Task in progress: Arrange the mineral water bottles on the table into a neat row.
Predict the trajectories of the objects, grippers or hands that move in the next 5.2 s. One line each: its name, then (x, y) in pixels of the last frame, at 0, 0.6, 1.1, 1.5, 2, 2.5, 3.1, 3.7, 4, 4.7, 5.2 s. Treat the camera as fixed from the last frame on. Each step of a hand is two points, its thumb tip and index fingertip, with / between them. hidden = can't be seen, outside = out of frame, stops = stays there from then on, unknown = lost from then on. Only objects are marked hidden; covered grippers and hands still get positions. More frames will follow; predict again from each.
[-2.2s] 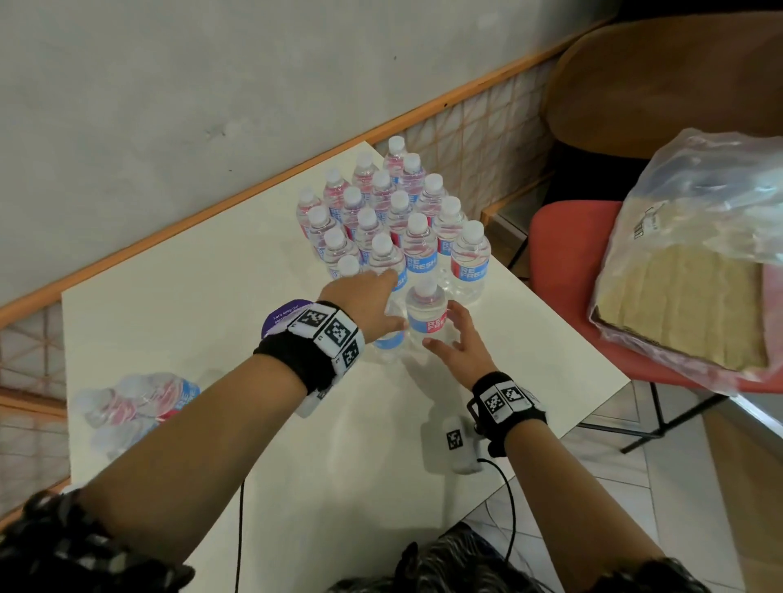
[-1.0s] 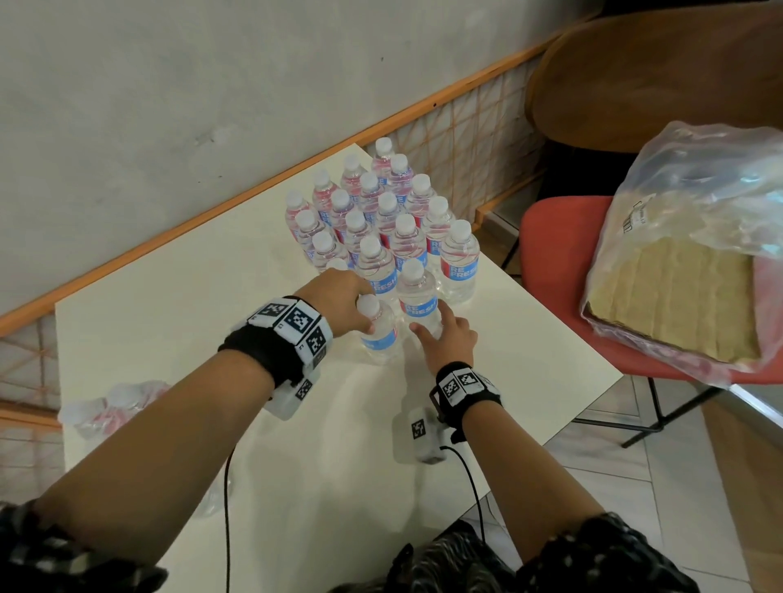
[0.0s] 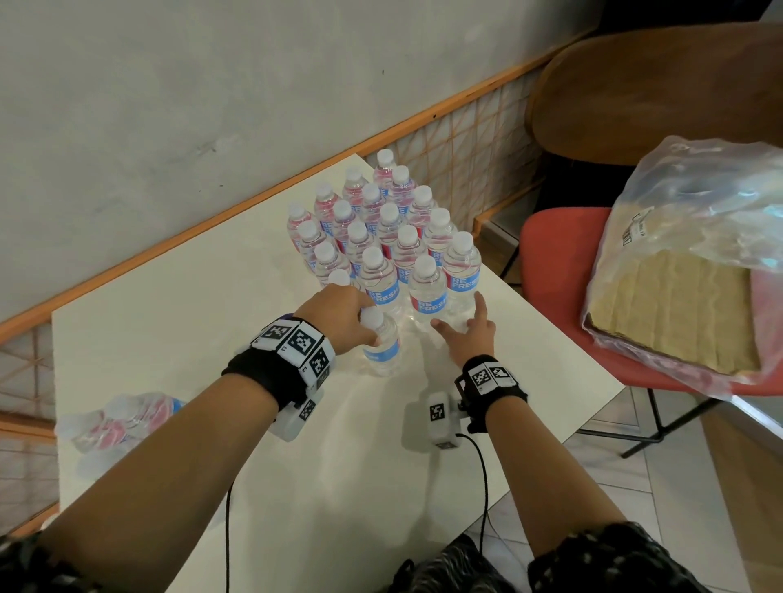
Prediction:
small water bottle with white cap: (379, 339) (394, 326) (398, 317) stops
small water bottle with white cap: hidden hidden hidden hidden hidden hidden (179, 503) (179, 503) (176, 506) (295, 413) (404, 357)
small water bottle with white cap: (114, 464) (114, 464) (114, 464) (114, 464) (114, 464) (114, 464) (114, 464) (114, 464) (111, 482) (229, 445) (343, 367)
left hand: (377, 339)/(368, 327) (407, 310)/(386, 286) (406, 302)/(389, 296) (408, 309)/(396, 289) (409, 307)/(394, 285) (400, 315)/(390, 279) (268, 347)/(267, 326) (80, 488)/(130, 447) (98, 484)/(121, 453) (216, 430)/(235, 409) (345, 349)/(346, 333)
right hand: (435, 320)/(480, 294) (397, 355)/(415, 337) (425, 341)/(452, 323) (430, 320)/(475, 281) (430, 320)/(475, 280) (428, 323)/(451, 317) (388, 351)/(393, 355) (226, 455)/(236, 466) (199, 490)/(158, 523) (302, 407)/(274, 423) (411, 348)/(389, 371)

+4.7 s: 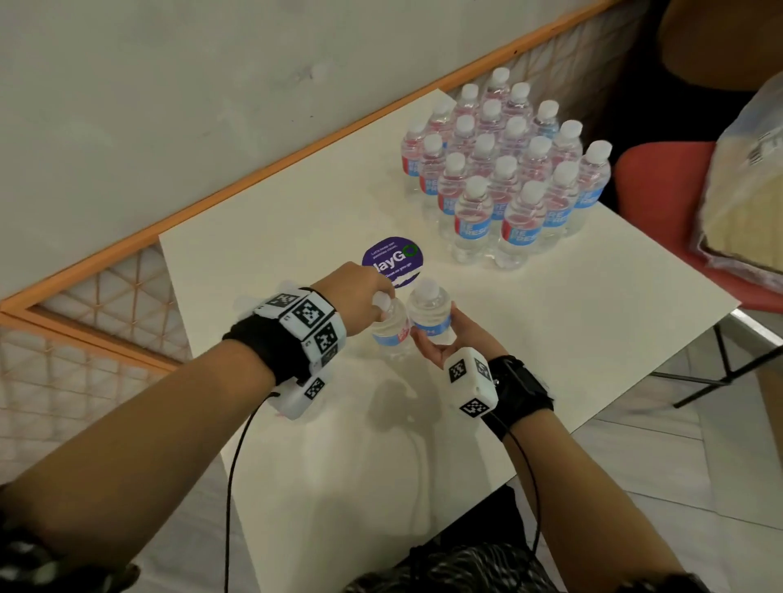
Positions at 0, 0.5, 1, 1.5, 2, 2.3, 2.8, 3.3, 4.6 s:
small water bottle with white cap: (431, 311) (531, 264) (577, 246) (578, 246) (577, 243) (604, 234) (612, 223) (606, 217) (610, 211)
small water bottle with white cap: (391, 324) (489, 262) (506, 245) (503, 241) stops
left hand: (384, 308)/(392, 296) (495, 244)/(489, 233) (527, 223)/(494, 216) (519, 224)/(492, 214) (593, 204)/(615, 179) (619, 203)/(616, 199) (559, 188)/(562, 171) (561, 186)/(563, 172) (451, 215)/(441, 202)
right hand: (444, 302)/(410, 319) (538, 255)/(513, 279) (589, 251)/(554, 275) (567, 284)/(581, 262) (559, 269)/(582, 247) (559, 275)/(590, 249) (586, 252)/(615, 232) (579, 246)/(612, 230) (583, 264)/(608, 248)

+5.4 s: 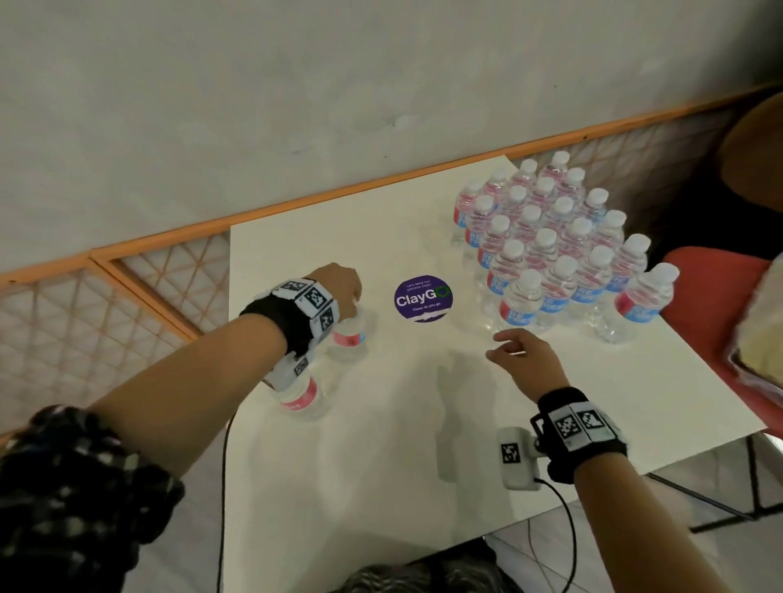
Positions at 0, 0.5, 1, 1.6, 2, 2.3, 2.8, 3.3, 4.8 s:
small water bottle with white cap: (347, 333) (478, 353) (527, 351) (586, 335) (599, 339) (606, 330) (613, 323) (610, 313) (610, 313)
small water bottle with white cap: hidden hidden (312, 330) (521, 347) (569, 333) (575, 331) (590, 329) (576, 331) (568, 323)
left hand: (355, 312)/(353, 302) (379, 294)/(373, 266) (310, 313)/(302, 305) (517, 339)/(532, 331) (564, 316)/(580, 314) (561, 314)/(586, 311) (595, 320)/(604, 296) (584, 329)/(588, 301) (329, 339)/(306, 329)
right hand: (485, 353)/(493, 341) (459, 373)/(478, 336) (506, 359)/(532, 329) (556, 349)/(592, 320) (568, 364)/(594, 338) (575, 354)/(606, 335) (584, 353)/(611, 338) (591, 354)/(608, 350) (583, 343)/(601, 348)

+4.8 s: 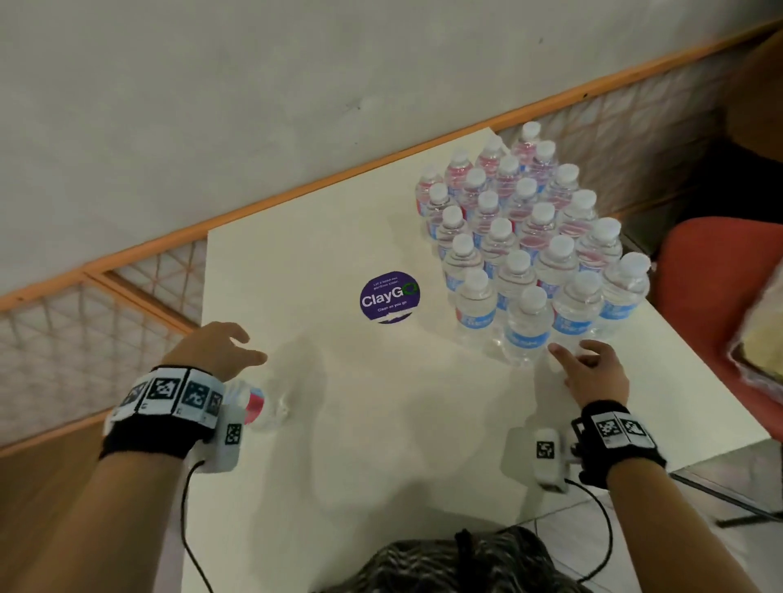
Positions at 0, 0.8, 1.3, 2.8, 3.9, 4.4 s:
small water bottle with white cap: (620, 292) (620, 292) (620, 292) (617, 297) (621, 296) (618, 315)
small water bottle with white cap: (248, 402) (337, 377) (485, 346) (501, 351) (503, 347) (508, 359)
left hand: (265, 355)/(246, 344) (342, 363)/(339, 344) (504, 339)/(488, 314) (520, 325)/(492, 305) (520, 323)/(499, 287) (534, 305)/(533, 280)
right hand: (553, 342)/(578, 345) (552, 350)/(578, 345) (551, 370)/(560, 363) (630, 280)/(629, 248) (619, 287)/(614, 251) (588, 289)/(575, 261)

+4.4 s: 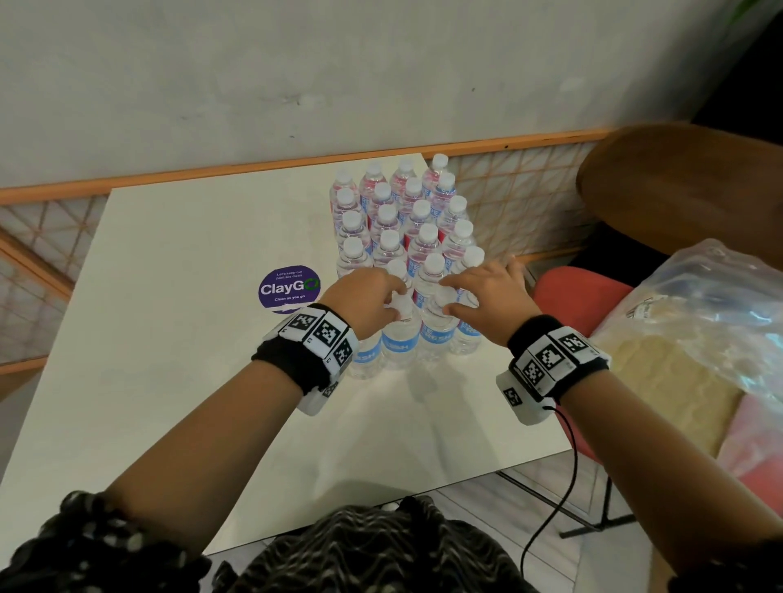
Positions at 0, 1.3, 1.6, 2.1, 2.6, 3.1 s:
small water bottle with white cap: (467, 330) (467, 330) (474, 318) (475, 318) (474, 319) (486, 295)
small water bottle with white cap: (438, 322) (436, 324) (438, 323) (440, 326) (439, 324) (433, 346)
small water bottle with white cap: (400, 330) (398, 333) (397, 335) (405, 350) stops
left hand: (397, 310)/(404, 289) (407, 314)/(405, 292) (414, 316)/(409, 288) (447, 299)/(457, 284) (443, 302)/(453, 280) (365, 335)/(364, 305)
right hand: (445, 303)/(443, 279) (441, 304)/(436, 282) (464, 303)/(463, 265) (482, 301)/(475, 273) (477, 303)/(477, 274) (401, 322)/(396, 286)

